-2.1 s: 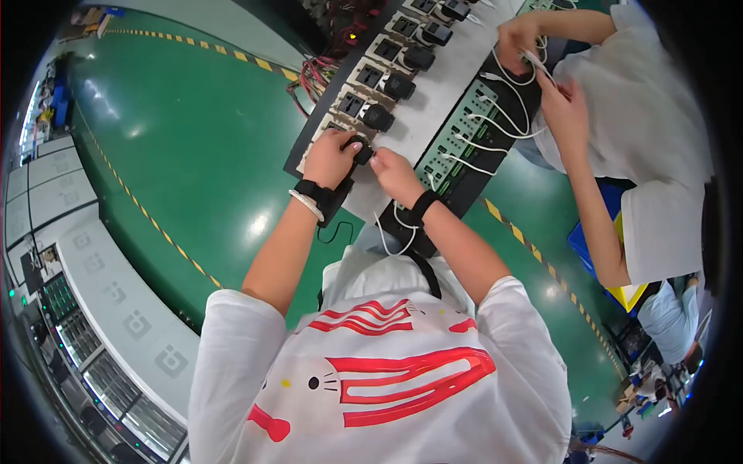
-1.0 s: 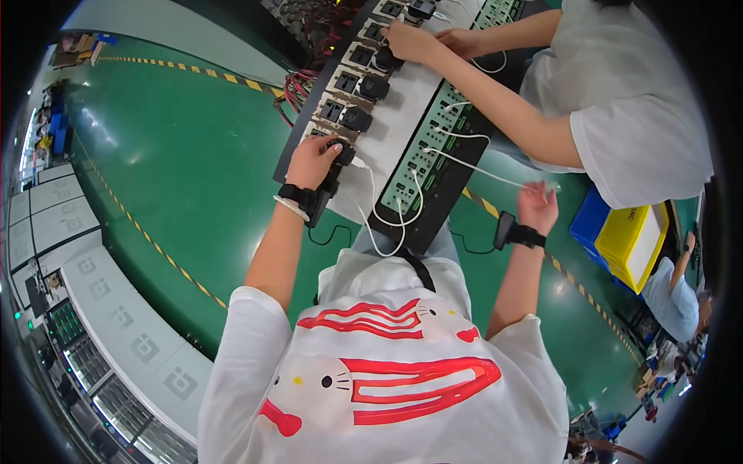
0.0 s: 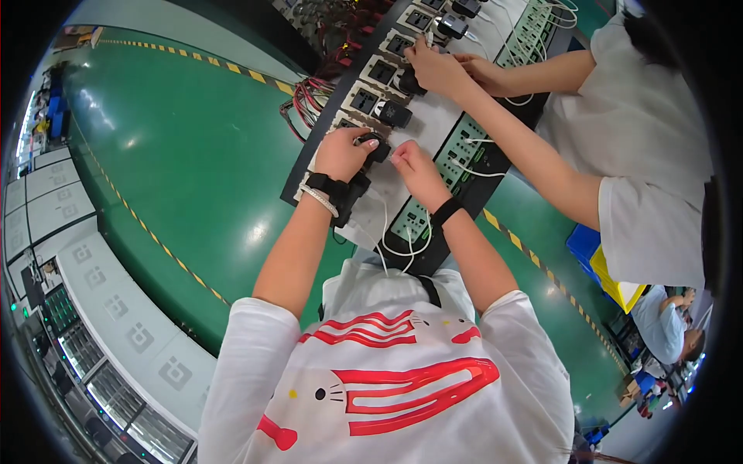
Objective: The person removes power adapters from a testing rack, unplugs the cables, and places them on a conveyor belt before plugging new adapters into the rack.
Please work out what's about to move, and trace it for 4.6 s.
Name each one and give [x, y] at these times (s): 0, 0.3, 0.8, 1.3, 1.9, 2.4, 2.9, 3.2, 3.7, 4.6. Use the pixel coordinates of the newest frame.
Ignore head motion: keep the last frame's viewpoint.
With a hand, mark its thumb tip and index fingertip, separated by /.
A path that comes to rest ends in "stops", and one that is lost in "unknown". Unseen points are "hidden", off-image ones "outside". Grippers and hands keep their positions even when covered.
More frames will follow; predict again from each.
white USB cable: [401, 162] [394, 157] [408, 192] stops
white USB cable: [479, 173] [479, 173] [474, 170] [494, 192] [419, 141] [417, 138] [419, 137] [419, 176] [421, 168] [416, 173]
left hand: [373, 145]/[366, 132] [375, 144]/[368, 131] [372, 139]/[365, 128] [382, 129]/[370, 122] [395, 112]/[387, 100] [396, 113]/[389, 99] [399, 113]/[390, 102] [402, 112]/[391, 99] [404, 104]/[392, 92] [314, 225]/[308, 210]
right hand: [393, 158]/[398, 154] [387, 153]/[391, 142] [496, 164]/[487, 161] [556, 214]/[546, 219] [417, 127]/[418, 141] [418, 127]/[416, 141] [415, 135]/[416, 136] [411, 126]/[412, 129] [420, 128]/[431, 112] [438, 194]/[440, 189]

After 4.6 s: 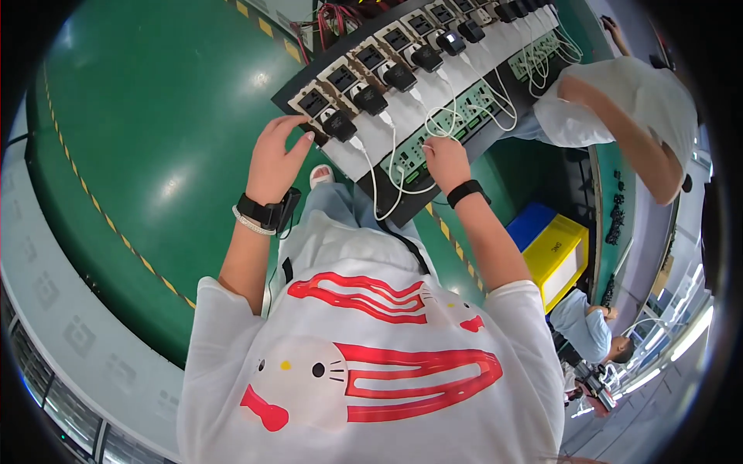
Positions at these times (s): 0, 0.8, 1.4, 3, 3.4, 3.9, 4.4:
black power adapter: hidden hidden hidden [578, 215] [580, 204] [587, 198] [593, 190]
black power adapter: hidden hidden hidden hidden [608, 125] [605, 170] [609, 214]
left hand: [309, 136]/[304, 119] [291, 145]/[288, 125] [451, 221]/[451, 199] [606, 104]/[601, 94] [607, 128]/[607, 127] [605, 178]/[604, 165] [613, 219]/[606, 207]
right hand: [426, 149]/[427, 146] [449, 171]/[437, 171] [437, 145]/[438, 152] [542, 264]/[540, 264] [604, 212]/[610, 214] [607, 208]/[612, 208] [617, 208]/[621, 198]

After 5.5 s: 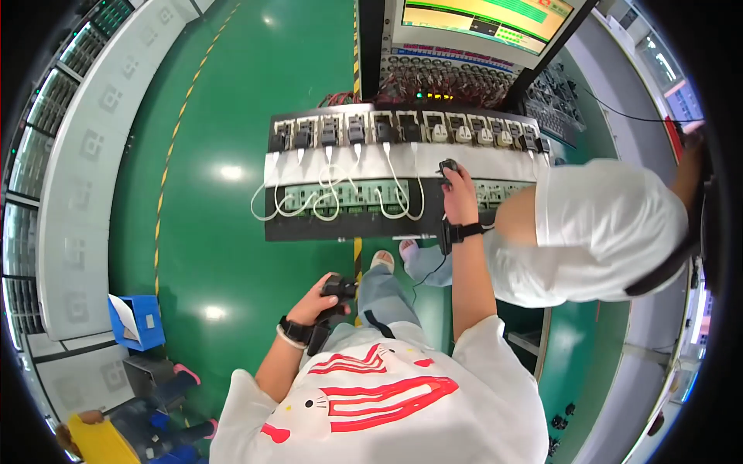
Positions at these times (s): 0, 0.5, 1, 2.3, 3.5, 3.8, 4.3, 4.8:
black power adapter: [448, 169] [443, 140] stops
black power adapter: hidden [366, 176] [378, 183] [469, 144] [467, 136] stops
black power adapter: hidden [340, 167] hidden [376, 150] [496, 142] [493, 140] stops
black power adapter: [339, 288] [346, 196] [351, 192] [364, 157] [359, 181] [366, 162] [440, 131] [512, 144]
left hand: [337, 298]/[344, 280] [329, 170]/[354, 171] [366, 179]/[381, 169] [379, 164]/[377, 151] [361, 159]/[369, 161] [360, 146]/[366, 148] [383, 155]/[381, 143] [344, 172]/[345, 167]
right hand: [449, 171]/[450, 163] [436, 141]/[453, 132] [399, 170]/[376, 166] [464, 144]/[484, 128] [487, 141]/[498, 142] [488, 139]/[505, 137] [441, 144]/[453, 132] [511, 152]/[518, 140]

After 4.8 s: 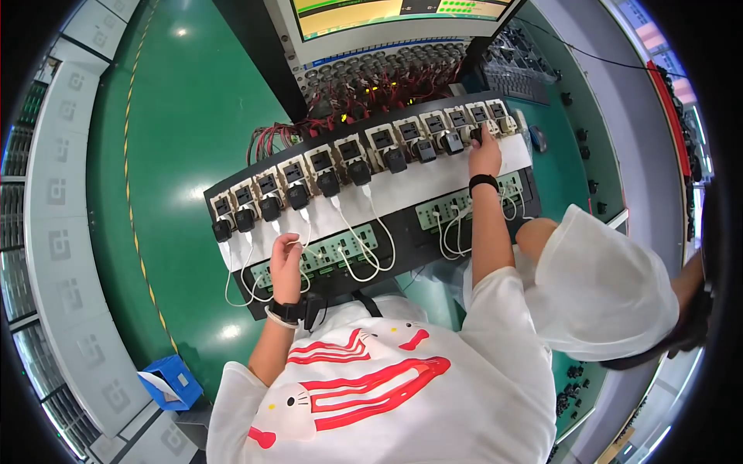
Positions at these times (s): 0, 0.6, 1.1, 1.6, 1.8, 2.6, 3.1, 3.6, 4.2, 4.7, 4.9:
white USB cable: [445, 238] [462, 214] [474, 230] [415, 181] [400, 177] [401, 222] [395, 189] [389, 221] [398, 221] stops
white USB cable: hidden hidden hidden hidden hidden [474, 218] [474, 218] [474, 218] [468, 225] [465, 230] [463, 232]
left hand: [299, 246]/[298, 236] [325, 243]/[327, 233] [382, 184]/[387, 179] [377, 183]/[378, 180] [370, 175]/[372, 172] [388, 158]/[381, 146] [387, 160]/[387, 149] [384, 158]/[388, 148] [388, 153]/[387, 145] stops
right hand: [477, 142]/[483, 125] [440, 220]/[449, 206] [450, 269]/[457, 245] [399, 187]/[397, 192] [394, 180]/[385, 189] [395, 177]/[389, 185] [393, 180]/[389, 183] [389, 171]/[384, 179] [445, 204]/[460, 190] [435, 227]/[445, 209] [436, 228]/[449, 210]

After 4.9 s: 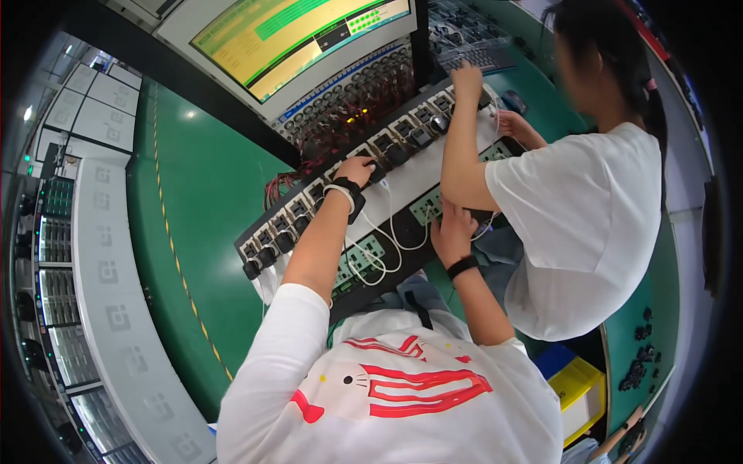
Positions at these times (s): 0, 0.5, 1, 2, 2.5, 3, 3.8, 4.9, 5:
white USB cable: [441, 211] [442, 207] [419, 256] [409, 205] [406, 210] [409, 203] stops
white USB cable: hidden hidden hidden [449, 220] [443, 224] [434, 229] [411, 214] [424, 225] [426, 226]
left hand: [374, 166]/[373, 160] [373, 165]/[373, 159] [375, 166]/[373, 160] [399, 157]/[395, 148] [398, 156]/[396, 147] [399, 154]/[395, 142] [424, 142]/[416, 130] [424, 142]/[414, 128] [425, 154]/[413, 133]
right hand: [437, 222]/[444, 200] [443, 202]/[447, 186] [434, 264]/[418, 232] [407, 171]/[407, 181] [408, 171]/[411, 170] [444, 249]/[443, 239] [434, 161]/[429, 165] [432, 154]/[434, 160] [430, 158]/[438, 154]

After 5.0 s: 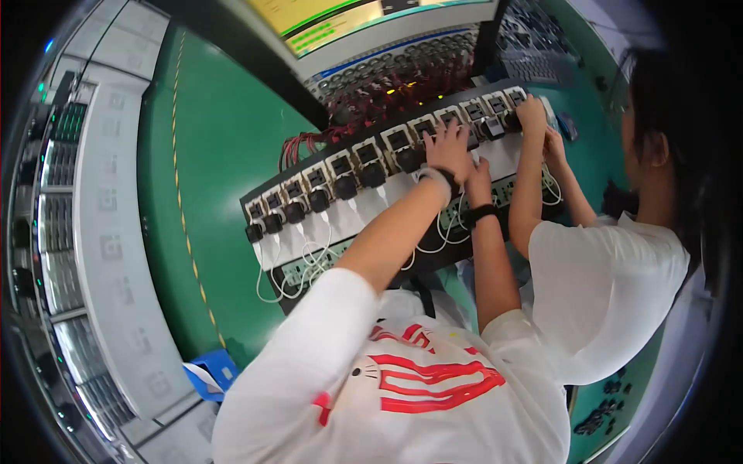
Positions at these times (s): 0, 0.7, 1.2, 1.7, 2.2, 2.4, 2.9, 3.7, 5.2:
black power adapter: [373, 175] [381, 173] [349, 278] [329, 295] [355, 223] [368, 188] [385, 202] stops
black power adapter: [345, 188] [345, 188] [345, 188] [345, 188] [345, 188] [341, 191] [333, 197] [308, 308] [350, 194]
black power adapter: [319, 201] [319, 201] [319, 201] [319, 201] [319, 201] [319, 201] [319, 201] [319, 201] [295, 256]
white USB cable: hidden [327, 235] [327, 235] [327, 235] [327, 235] [327, 235] [327, 235] [327, 235] [310, 275]
white USB cable: hidden [369, 235] [369, 235] [369, 235] [369, 235] [369, 235] [346, 221] [347, 277] hidden
white USB cable: hidden [386, 265] [367, 267] [366, 261] [380, 274] [366, 272] [391, 243] stops
white USB cable: [447, 230] [446, 219] [446, 208] stops
left hand: [468, 158]/[462, 131] [324, 269]/[323, 252] [344, 296]/[347, 269] [325, 304]/[324, 286] [269, 208]/[268, 199] [367, 199]/[376, 179] [322, 209]/[335, 173] [309, 311]/[309, 300] [297, 269]/[300, 235]
right hand: [470, 161]/[479, 158] [373, 184]/[387, 163] [350, 281]/[355, 280] [334, 297]/[335, 292] [398, 275]/[396, 277] [389, 247]/[390, 241] [337, 207]/[349, 184] [320, 313]/[319, 308] [309, 260]/[305, 239]

